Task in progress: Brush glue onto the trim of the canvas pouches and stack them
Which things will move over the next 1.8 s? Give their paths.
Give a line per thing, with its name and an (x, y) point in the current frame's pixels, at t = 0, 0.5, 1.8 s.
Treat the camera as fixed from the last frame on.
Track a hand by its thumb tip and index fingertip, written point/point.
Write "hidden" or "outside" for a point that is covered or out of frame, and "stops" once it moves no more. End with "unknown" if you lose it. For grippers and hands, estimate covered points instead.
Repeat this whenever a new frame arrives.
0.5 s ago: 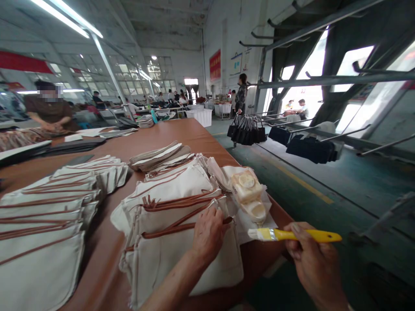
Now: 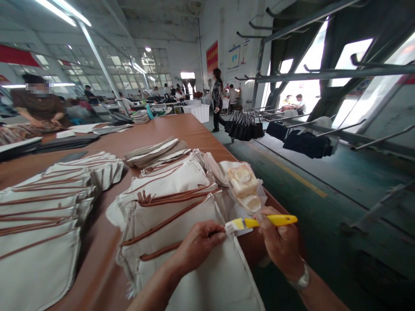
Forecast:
yellow-handled glue brush: (261, 222) (278, 222) (334, 242)
canvas pouch with brown trim: (195, 276) (192, 285) (199, 305)
left hand: (228, 236)/(228, 241) (221, 246)/(226, 249) (220, 269)/(221, 280)
right hand: (263, 214)/(258, 221) (272, 213)/(266, 221) (333, 230)/(319, 234)

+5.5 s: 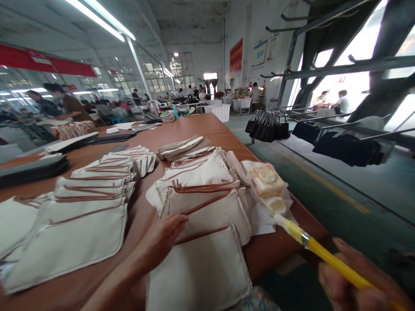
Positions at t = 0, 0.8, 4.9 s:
yellow-handled glue brush: hidden (276, 237) (309, 224)
canvas pouch with brown trim: (198, 270) (206, 271) (128, 202)
canvas pouch with brown trim: (207, 218) (207, 218) (198, 222)
left hand: (186, 226)/(189, 225) (234, 241)/(233, 248) (191, 214)/(196, 207)

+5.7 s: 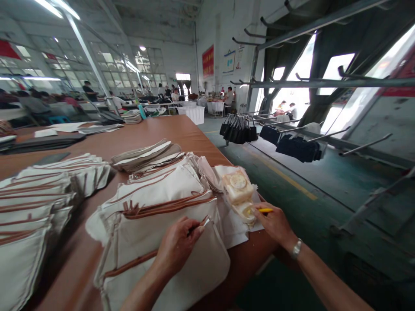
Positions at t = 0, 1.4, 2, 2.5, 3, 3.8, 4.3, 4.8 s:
yellow-handled glue brush: (263, 210) (258, 248) (292, 263) (307, 255) (318, 249) (275, 248) (251, 233) (249, 256)
canvas pouch with brown trim: (169, 268) outside (147, 297) (153, 310) outside stops
canvas pouch with brown trim: (159, 229) (159, 229) (159, 229) (159, 229) outside (160, 310) outside outside
left hand: (202, 226)/(202, 233) (210, 257)/(214, 263) (212, 287)/(215, 276) outside (169, 231)/(165, 255) (192, 242)/(194, 242) (205, 265)/(209, 269) (207, 271)/(209, 276)
right hand: (254, 209)/(252, 212) (255, 240)/(252, 246) (268, 253)/(267, 268) unknown

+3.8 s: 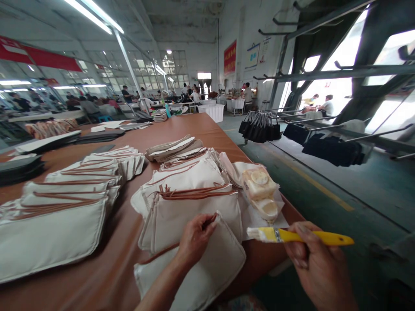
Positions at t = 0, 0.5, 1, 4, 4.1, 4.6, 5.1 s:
yellow-handled glue brush: (298, 237) (274, 219) (272, 236) hidden (329, 251) (297, 243) (277, 226)
canvas pouch with brown trim: (191, 268) (203, 278) (204, 281) (93, 220) stops
canvas pouch with brown trim: (191, 216) (191, 216) (191, 216) (203, 233) (202, 237) (208, 258) (208, 263)
left hand: (214, 223)/(216, 224) (228, 241)/(231, 247) (229, 247)/(231, 252) (230, 208)/(227, 207) (228, 211)/(227, 212) (233, 221)/(228, 236) (233, 232)/(235, 244)
right hand: (299, 226)/(300, 245) (268, 212)/(265, 222) (268, 224)/(265, 235) unknown

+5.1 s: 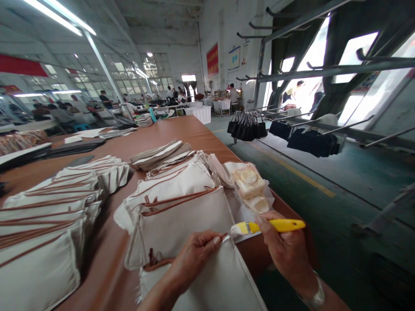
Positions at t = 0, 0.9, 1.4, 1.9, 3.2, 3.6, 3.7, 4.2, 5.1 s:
yellow-handled glue brush: (268, 226) (298, 213) (272, 203) (292, 216) hidden (324, 237) (320, 243) (320, 246) (315, 255)
canvas pouch with brown trim: (198, 281) (195, 289) (178, 262) (174, 263) (197, 285) outside stops
canvas pouch with brown trim: (182, 223) (182, 223) (182, 223) (182, 223) (182, 223) (182, 223) (182, 223) (194, 308) outside
left hand: (225, 238)/(229, 249) (223, 255)/(223, 256) (225, 265)/(228, 261) (226, 265)/(229, 263) outside/(239, 278) (163, 206)/(170, 239) (173, 226)/(171, 240) (222, 258)/(221, 253) (213, 259)/(219, 247)
right hand: (260, 220)/(258, 229) (290, 206)/(286, 213) (265, 202)/(264, 204) (281, 214)/(278, 217) unknown

